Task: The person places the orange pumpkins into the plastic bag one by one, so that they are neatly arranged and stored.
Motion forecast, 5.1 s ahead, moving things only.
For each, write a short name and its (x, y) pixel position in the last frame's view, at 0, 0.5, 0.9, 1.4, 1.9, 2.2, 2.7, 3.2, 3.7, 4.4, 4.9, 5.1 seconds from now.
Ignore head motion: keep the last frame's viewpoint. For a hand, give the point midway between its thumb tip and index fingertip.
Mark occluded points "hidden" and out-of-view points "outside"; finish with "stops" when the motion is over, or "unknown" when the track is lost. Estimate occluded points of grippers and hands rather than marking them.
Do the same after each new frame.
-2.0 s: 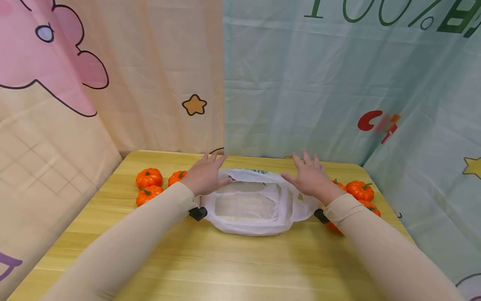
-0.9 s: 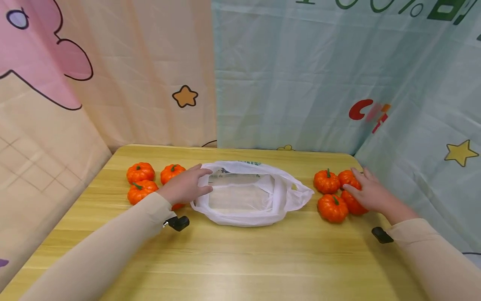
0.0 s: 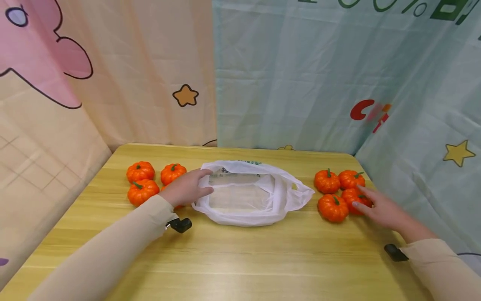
small orange pumpkin: (356, 201) (356, 201) (355, 200) (356, 201) (357, 194) (349, 183) (305, 172) (267, 174) (237, 183) (228, 180) (227, 183) (227, 183)
right hand: (355, 196) (359, 203) (357, 203) (356, 203) (358, 197) (349, 185) (306, 174) (269, 175) (236, 184) (228, 181) stops

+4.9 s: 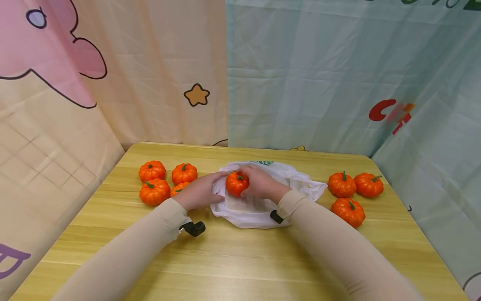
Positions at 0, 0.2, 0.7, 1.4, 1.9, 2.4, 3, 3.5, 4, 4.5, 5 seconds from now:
right hand: (237, 185) (236, 185) (236, 184) (243, 178) (272, 163) (335, 158) (367, 175) (369, 183) stops

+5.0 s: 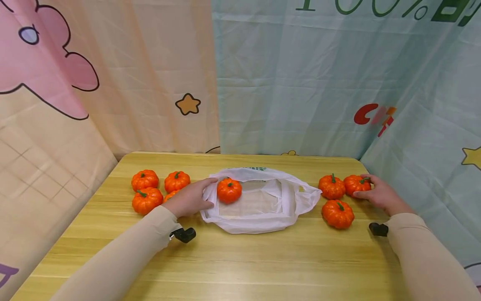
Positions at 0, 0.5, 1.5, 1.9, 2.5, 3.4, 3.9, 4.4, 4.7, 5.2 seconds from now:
small orange pumpkin: (357, 186) (360, 183) (280, 169) (259, 187) (254, 190) stops
right hand: (358, 185) (361, 180) (279, 170) (259, 188) (253, 192) (253, 191) (253, 188) (253, 186) (255, 185) (272, 166)

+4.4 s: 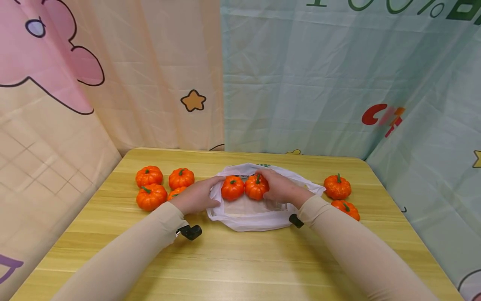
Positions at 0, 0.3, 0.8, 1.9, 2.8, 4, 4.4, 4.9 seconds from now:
right hand: (258, 185) (260, 184) (278, 165) (342, 180) (338, 186) stops

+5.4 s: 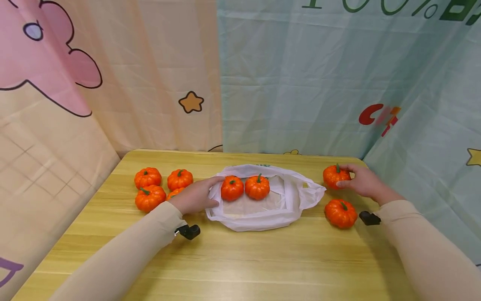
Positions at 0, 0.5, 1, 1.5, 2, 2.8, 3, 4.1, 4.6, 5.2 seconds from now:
small orange pumpkin: (337, 177) (308, 165) (284, 184) stops
right hand: (338, 176) (309, 166) (283, 184) (283, 185) (281, 186) (282, 184) (282, 184) (328, 193) (336, 209) (337, 215)

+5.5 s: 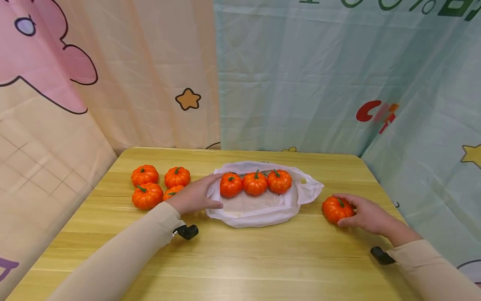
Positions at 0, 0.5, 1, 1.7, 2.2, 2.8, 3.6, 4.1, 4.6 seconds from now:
small orange pumpkin: (337, 210) (338, 210) (338, 210) (339, 202) (317, 173) (254, 183) (234, 197) (231, 202) (230, 204)
right hand: (334, 212) (335, 212) (335, 212) (337, 203) (314, 173) (251, 184) (230, 199) (228, 203) (228, 205)

